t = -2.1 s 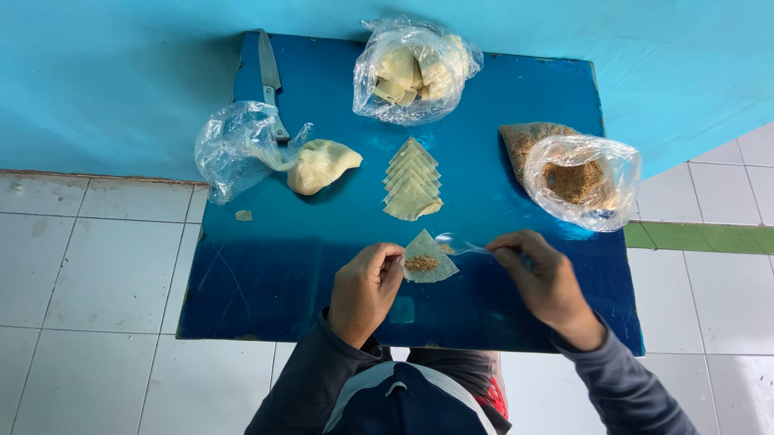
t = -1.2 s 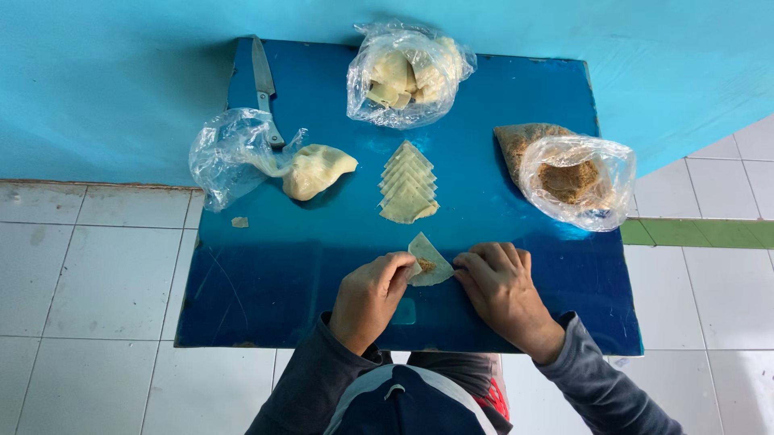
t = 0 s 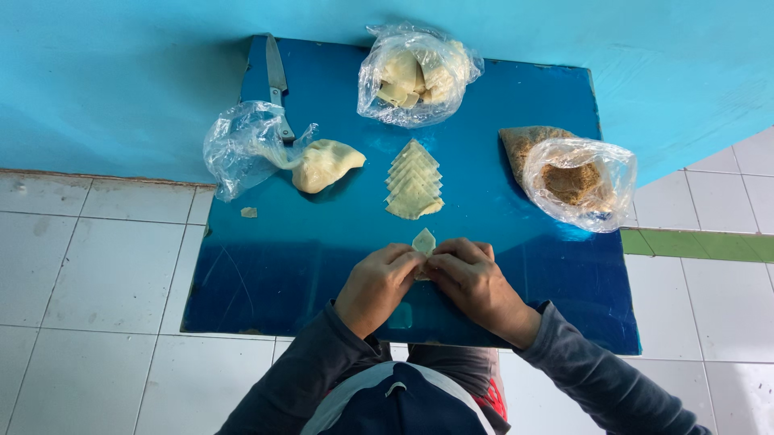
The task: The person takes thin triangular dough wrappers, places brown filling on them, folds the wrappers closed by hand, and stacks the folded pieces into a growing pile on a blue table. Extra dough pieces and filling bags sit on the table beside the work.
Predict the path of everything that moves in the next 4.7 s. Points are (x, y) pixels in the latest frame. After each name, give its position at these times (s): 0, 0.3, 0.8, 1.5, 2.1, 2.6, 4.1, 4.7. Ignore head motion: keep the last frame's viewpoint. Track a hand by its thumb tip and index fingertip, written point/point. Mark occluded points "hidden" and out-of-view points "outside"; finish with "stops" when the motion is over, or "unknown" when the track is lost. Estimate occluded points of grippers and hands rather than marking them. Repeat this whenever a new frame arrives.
left hand: (416, 277)/(420, 259) (419, 282)/(419, 261) (417, 278)/(416, 260) (419, 256)/(412, 249) (417, 260)/(411, 251) (418, 255)/(409, 248) (419, 254)/(411, 244) (401, 212)/(398, 201)
right hand: (429, 277)/(428, 263) (435, 284)/(426, 265) (434, 274)/(429, 259) (430, 254)/(430, 248) (425, 264)/(424, 256) (424, 264)/(428, 255) (434, 254)/(430, 242) (418, 285)/(426, 235)

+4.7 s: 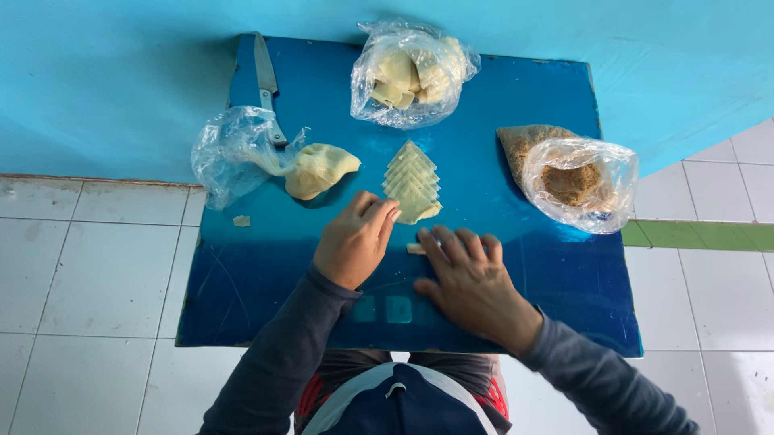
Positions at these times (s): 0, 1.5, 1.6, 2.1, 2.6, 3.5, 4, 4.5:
triangular dough wrapper: (414, 204) (414, 204) (414, 204) (414, 204) (407, 205) (430, 250) stops
left hand: (398, 215)/(395, 203) (379, 206)/(369, 200) (378, 205)/(369, 197) (383, 213)/(372, 213) (402, 203)/(393, 202) (419, 243)/(409, 226) (411, 256)/(408, 244) (411, 256)/(404, 241)
right hand: (416, 288)/(424, 237) (565, 319)/(564, 320) (548, 300)/(548, 297) (756, 357)/outside (403, 231)/(409, 201) (476, 254)/(477, 238) (575, 202)/(586, 191) (586, 198)/(595, 194)

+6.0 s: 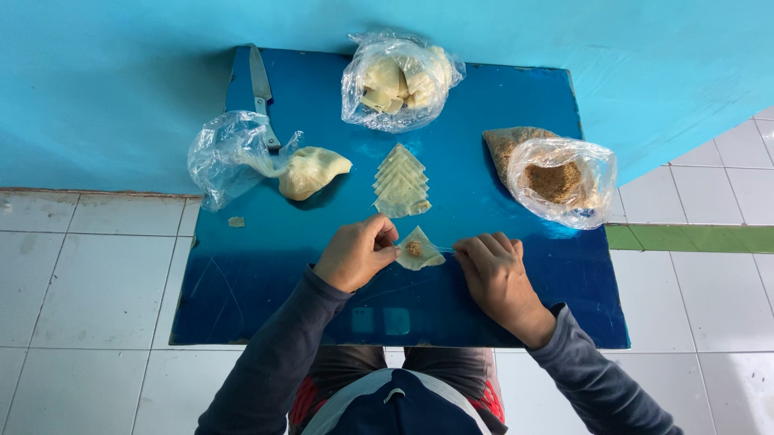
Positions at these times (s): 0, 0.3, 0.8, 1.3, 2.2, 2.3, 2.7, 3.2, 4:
small clear plastic spoon: (440, 250) (443, 253) (439, 252) (528, 213) hidden hidden hidden hidden hidden
left hand: (400, 251)/(393, 240) (401, 252)/(393, 241) (401, 251)/(393, 241) (405, 247)/(398, 239) (409, 258)/(404, 250) (412, 260)/(410, 253) (415, 260)/(412, 247) (417, 260)/(413, 246) (415, 274)/(416, 256)
right hand: (458, 256)/(459, 252) (469, 259)/(463, 247) (467, 259)/(456, 246) (567, 238)/(565, 231) (443, 266)/(445, 258) (441, 266)/(441, 261) (436, 262)/(433, 255) (429, 255)/(427, 251) (432, 278)/(423, 256)

